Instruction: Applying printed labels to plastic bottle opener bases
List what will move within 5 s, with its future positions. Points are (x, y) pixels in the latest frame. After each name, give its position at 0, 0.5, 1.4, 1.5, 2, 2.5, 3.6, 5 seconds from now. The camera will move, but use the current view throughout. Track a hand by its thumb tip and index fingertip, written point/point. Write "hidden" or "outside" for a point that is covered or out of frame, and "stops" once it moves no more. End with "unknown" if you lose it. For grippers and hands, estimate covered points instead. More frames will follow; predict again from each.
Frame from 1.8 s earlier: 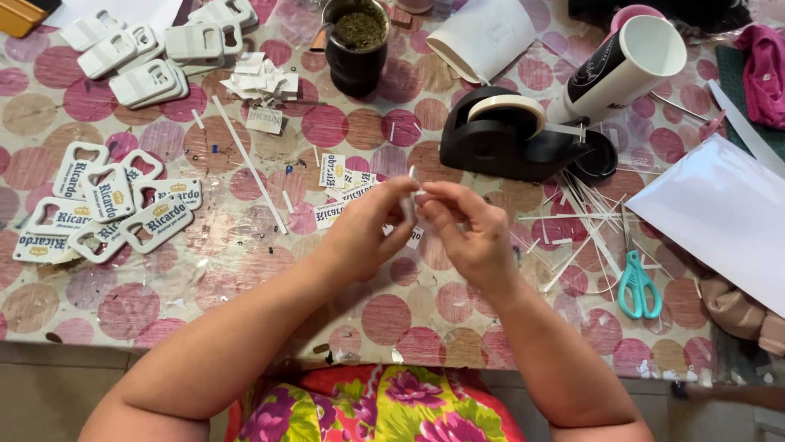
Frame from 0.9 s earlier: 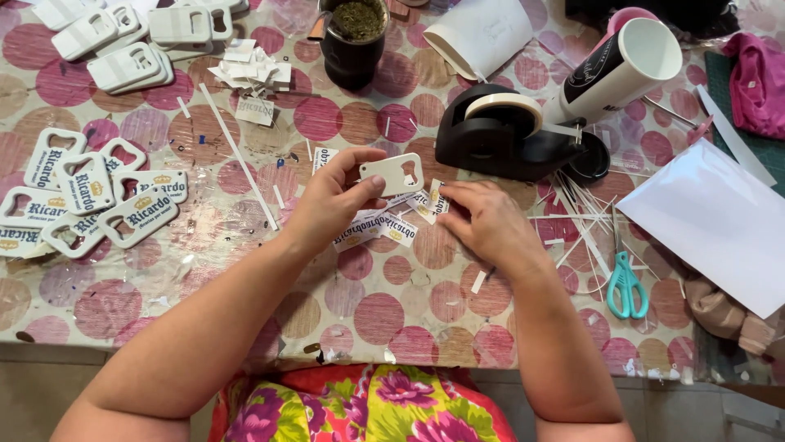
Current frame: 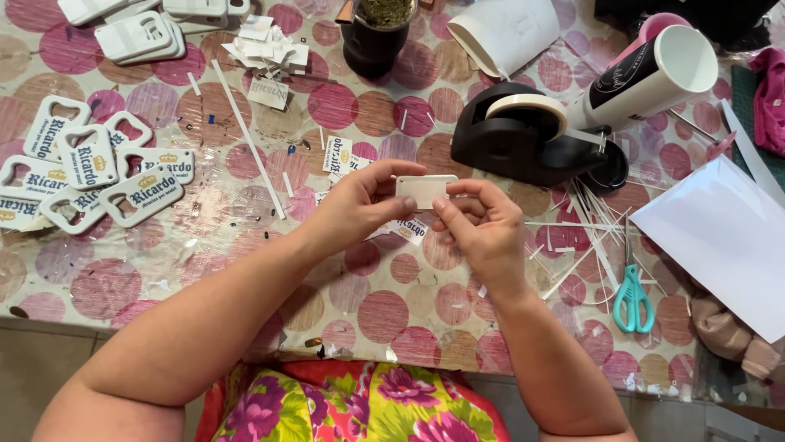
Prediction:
right hand: (438, 203)/(446, 191) (440, 206)/(464, 176) (435, 212)/(458, 178) (438, 211)/(458, 179) (451, 215)/(464, 185) (447, 213)/(460, 185) (440, 204)/(462, 175) (441, 202)/(466, 170)

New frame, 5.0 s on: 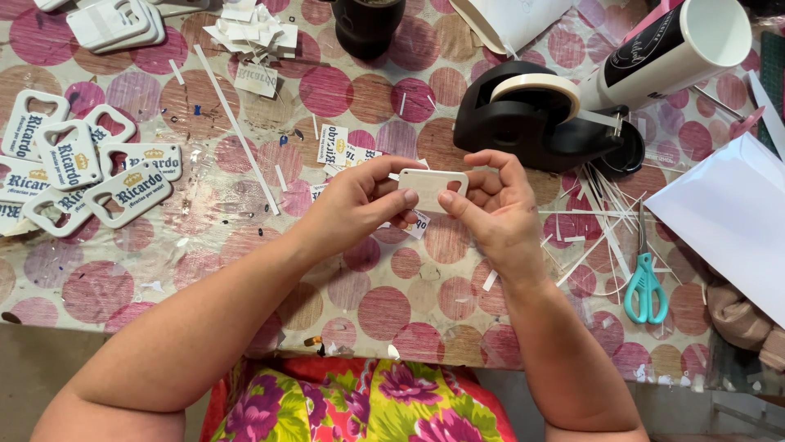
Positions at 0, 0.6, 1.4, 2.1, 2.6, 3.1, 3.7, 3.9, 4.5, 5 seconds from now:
white plastic bottle opener: (433, 190) (432, 189) (433, 192) (470, 198) hidden hidden (562, 175) (473, 162) (420, 156) (421, 152)
printed paper label: (424, 192) (424, 190) (425, 192) hidden hidden hidden (554, 170) (463, 160) (408, 160) (411, 155)
short strip of tape: hidden hidden hidden hidden hidden (612, 128) (613, 124) (591, 135) (421, 153) (424, 156)
left hand: (411, 196)/(425, 168) (411, 195)/(425, 169) (419, 200)/(426, 181) (460, 199)/(466, 201) (515, 156)/(504, 157) (529, 158)/(523, 156) (544, 172)/(551, 169) (469, 168)/(470, 163) (416, 167)/(418, 164) (414, 169)/(419, 162)
right hand: (442, 195)/(469, 159) (442, 194)/(469, 159) (443, 195)/(469, 160) (550, 168)/(562, 138) (587, 113)/(587, 118) (639, 128)/(638, 136) (659, 138)/(655, 125) (598, 151)/(625, 115) (430, 165)/(429, 162) (428, 161)/(428, 160)

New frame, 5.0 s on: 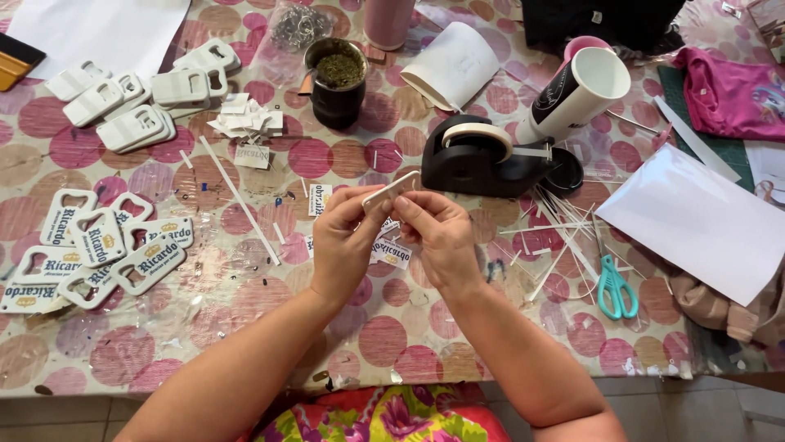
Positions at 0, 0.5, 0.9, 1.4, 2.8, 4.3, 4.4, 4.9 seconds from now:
white plastic bottle opener: (391, 190) (398, 197) (395, 195) (387, 195) (400, 214) (59, 152) stops
white plastic bottle opener: (98, 237) (98, 237) (98, 237) (98, 237) (98, 237) (110, 241) (115, 232) (128, 239)
printed paper label: (384, 194) (392, 202) (389, 197) (378, 197) hidden (50, 156) stops
left hand: (387, 203)/(390, 197) (393, 208)/(395, 194) (389, 203)/(394, 198) (382, 204)/(380, 211) (394, 226)/(392, 211) (120, 240)/(101, 209) (121, 244)/(111, 222) (170, 270)/(147, 212)
right hand: (399, 198)/(399, 197) (402, 199)/(401, 200) (397, 203)/(414, 215) (397, 218)/(392, 212) (408, 216)/(409, 211) (390, 240)/(389, 214) (389, 241)/(387, 218) (388, 245)/(384, 223)

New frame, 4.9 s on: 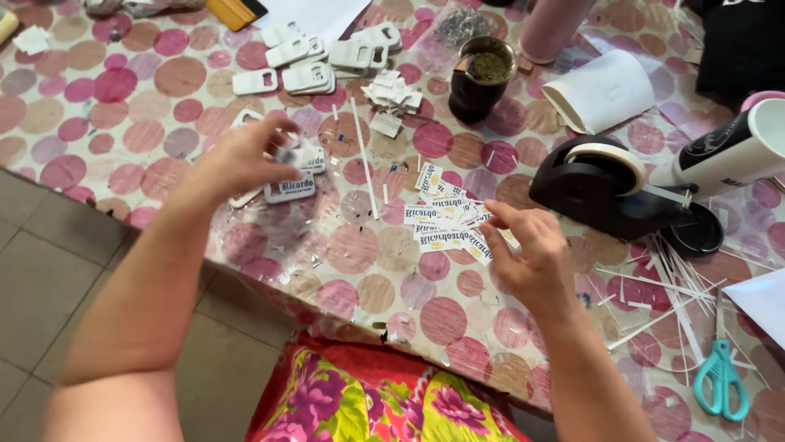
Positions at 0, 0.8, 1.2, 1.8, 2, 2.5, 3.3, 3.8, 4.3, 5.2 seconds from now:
white plastic bottle opener: (282, 147) (511, 201) (499, 185) (503, 210) (502, 208) (491, 173) (472, 153) (493, 176) (503, 192) (501, 194)
printed paper label: hidden hidden hidden hidden hidden hidden (510, 210) (519, 197) (494, 200) (495, 198)
left hand: (300, 182)/(300, 134) (500, 210)/(517, 187) (477, 172)/(487, 162) (489, 212)/(487, 212) (490, 211)/(490, 205) (475, 177)/(484, 160) (461, 156)/(466, 138) (474, 190)/(490, 158) (487, 209)/(505, 175) (484, 197)/(502, 174)
right hand: (481, 224)/(486, 201) (524, 197)/(527, 185) (522, 202)/(526, 197) (488, 225)/(481, 223) (490, 223)/(481, 214) (509, 204)/(517, 185) (510, 215)/(506, 206) (535, 193)/(538, 177) (500, 198)/(511, 193) (514, 195)/(536, 178)

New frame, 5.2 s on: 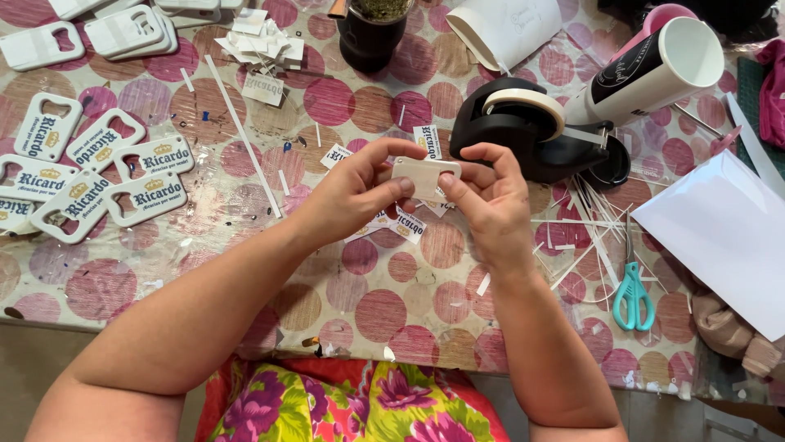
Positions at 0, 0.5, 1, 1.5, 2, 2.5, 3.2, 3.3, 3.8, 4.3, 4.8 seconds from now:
white plastic bottle opener: (426, 180) (425, 181) (426, 182) (432, 178) (433, 178) (435, 178) (428, 179) (426, 179) (430, 181) (498, 181) (532, 179)
short strip of tape: hidden hidden hidden hidden hidden hidden hidden hidden hidden (577, 138) (602, 141)
left hand: (407, 183)/(422, 151) (407, 183)/(421, 153) (408, 183)/(422, 152) (411, 189)/(423, 157) (407, 187)/(422, 161) (408, 188)/(422, 162) (404, 177)/(414, 167) (405, 177)/(415, 167) (416, 185)/(420, 179) (498, 172)/(497, 170) (561, 164)/(534, 168)
right hand: (440, 176)/(461, 150) (446, 176)/(465, 153) (437, 184)/(463, 156) (443, 178)/(472, 155) (443, 180)/(471, 156) (444, 180)/(473, 155) (466, 166)/(477, 149) (456, 172)/(473, 150) (438, 183)/(472, 154) (596, 123)/(596, 121) (627, 149)/(625, 150)

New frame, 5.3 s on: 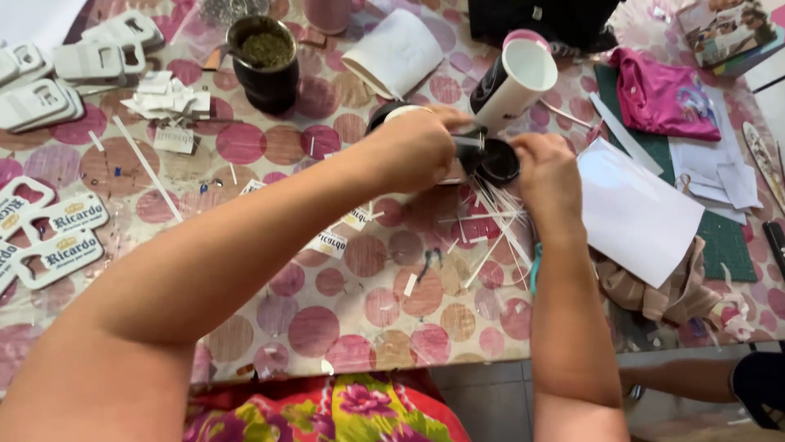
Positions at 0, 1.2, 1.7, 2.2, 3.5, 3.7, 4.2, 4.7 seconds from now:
white plastic bottle opener: (451, 176) (349, 171) (348, 174) (335, 184) (323, 204) (145, 135) outside (10, 93)
printed paper label: hidden (342, 175) (341, 178) (326, 186) hidden hidden outside (1, 96)
short strip of tape: (493, 146) (354, 174) (350, 176) (339, 185) hidden hidden hidden hidden
left hand: (449, 163)/(445, 164) (337, 185)/(342, 178) (339, 186)/(342, 183) (331, 190)/(324, 208) (308, 212)/(307, 208) (126, 149)/(132, 142) outside (6, 241)/(38, 203)
right hand: (515, 155)/(511, 148) (356, 182)/(357, 183) (351, 186)/(361, 195) (342, 204)/(338, 202) (340, 222)/(342, 187) (349, 216)/(349, 180) (350, 216)/(349, 186) (374, 195)/(371, 176)

